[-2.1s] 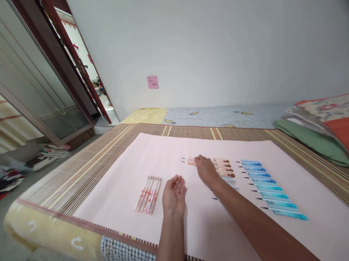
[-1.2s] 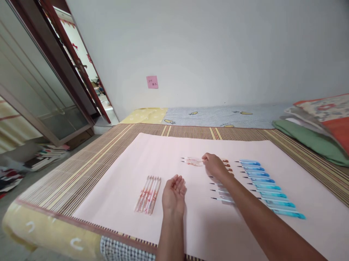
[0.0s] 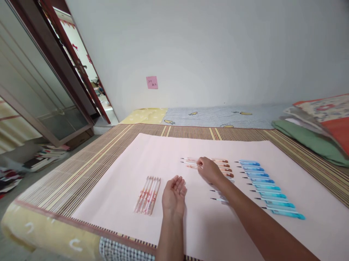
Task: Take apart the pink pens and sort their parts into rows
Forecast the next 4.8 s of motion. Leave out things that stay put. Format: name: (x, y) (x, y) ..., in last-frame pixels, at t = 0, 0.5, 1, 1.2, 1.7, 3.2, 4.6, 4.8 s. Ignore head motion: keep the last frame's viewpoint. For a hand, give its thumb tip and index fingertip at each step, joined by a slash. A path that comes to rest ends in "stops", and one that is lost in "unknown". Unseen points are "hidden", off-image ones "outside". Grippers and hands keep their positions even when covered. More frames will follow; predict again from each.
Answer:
right hand: (200, 166)/(198, 165) (199, 166)/(198, 167) (200, 165)/(198, 165) (197, 165)/(190, 161) (188, 162)/(187, 164) (203, 167)/(201, 168) (199, 169)/(202, 169) (199, 169)/(202, 169)

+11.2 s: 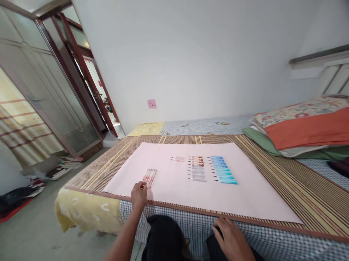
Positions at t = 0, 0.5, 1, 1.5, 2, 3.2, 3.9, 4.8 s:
pink pen (barrel): (153, 178) (153, 178) (154, 179) (157, 181) (167, 178) (178, 160) (185, 165) (186, 167)
left hand: (144, 186)/(147, 185) (149, 185)/(150, 185) (151, 185)/(151, 185) (153, 190)/(153, 191) (168, 188)/(166, 193) (174, 160)/(175, 161) (182, 169)/(181, 169) (182, 168)/(182, 173)
right hand: (215, 226)/(215, 230) (216, 226)/(216, 230) (216, 226)/(215, 229) (216, 225)/(215, 229) (215, 228)/(214, 233) (185, 160)/(187, 156) (183, 164)/(184, 170) (184, 167)/(187, 174)

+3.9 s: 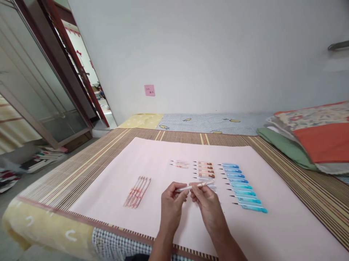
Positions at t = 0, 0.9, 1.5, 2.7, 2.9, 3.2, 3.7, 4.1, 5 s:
pink pen (barrel): (195, 186) (196, 188) (197, 190) (191, 198) (192, 199) (198, 200) (204, 187) (182, 196) hidden
white pen refill: hidden hidden hidden hidden hidden (185, 196) (176, 186) (176, 186) (185, 188)
left hand: (189, 189)/(187, 188) (189, 188)/(187, 193) (180, 183)/(183, 196) (182, 185)/(180, 193) (183, 188)/(181, 195) (180, 184)/(177, 196) (168, 179)/(171, 192) (169, 182)/(173, 188) (174, 182)/(177, 195)
right hand: (192, 184)/(190, 189) (191, 185)/(193, 193) (188, 188)/(186, 190) (190, 199)/(190, 202) (191, 199)/(189, 201) (193, 200)/(191, 200) (197, 189)/(195, 189) (178, 193)/(179, 194) (190, 186)/(191, 189)

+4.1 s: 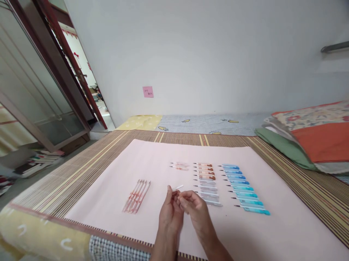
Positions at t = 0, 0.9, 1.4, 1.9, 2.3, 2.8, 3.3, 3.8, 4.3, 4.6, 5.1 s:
pink pen (barrel): (183, 199) hidden hidden hidden (180, 191) (181, 178) (182, 171) stops
white pen refill: (177, 189) (186, 191) (196, 185) (184, 196) (180, 201) (179, 197) (178, 199) (178, 200) (177, 199) (177, 199) (174, 194)
left hand: (170, 185)/(173, 191) (175, 185)/(178, 198) (172, 182)/(175, 197) (174, 184)/(180, 195) (174, 185)/(178, 195) (177, 188)/(177, 188) (178, 192)/(177, 187) (178, 192)/(177, 187) (177, 190)/(177, 187) (177, 191)/(176, 187) (173, 187)/(171, 185)
right hand: (180, 197)/(180, 197) (191, 189)/(192, 192) (201, 185)/(201, 186) (185, 196)/(185, 197) (184, 188)/(181, 192) (186, 176)/(184, 177) (189, 171)/(186, 173) (188, 169)/(186, 171) (188, 171)/(185, 169) (195, 170)/(190, 166) (177, 197)/(178, 198)

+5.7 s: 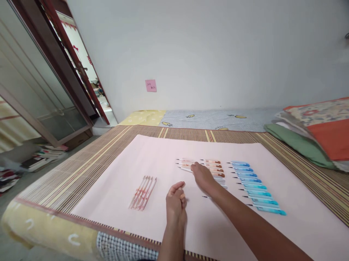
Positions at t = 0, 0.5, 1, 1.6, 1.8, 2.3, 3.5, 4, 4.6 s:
small pink pen tip cap: hidden hidden hidden hidden hidden hidden (181, 191) (186, 172) (186, 171)
right hand: (196, 171)/(193, 173) (194, 169)/(191, 170) (202, 169)/(202, 170) (196, 169)/(197, 169) (196, 168)/(197, 169) (196, 168)/(197, 169) (183, 192)/(180, 193) (193, 173)/(190, 172) (190, 170)/(190, 173)

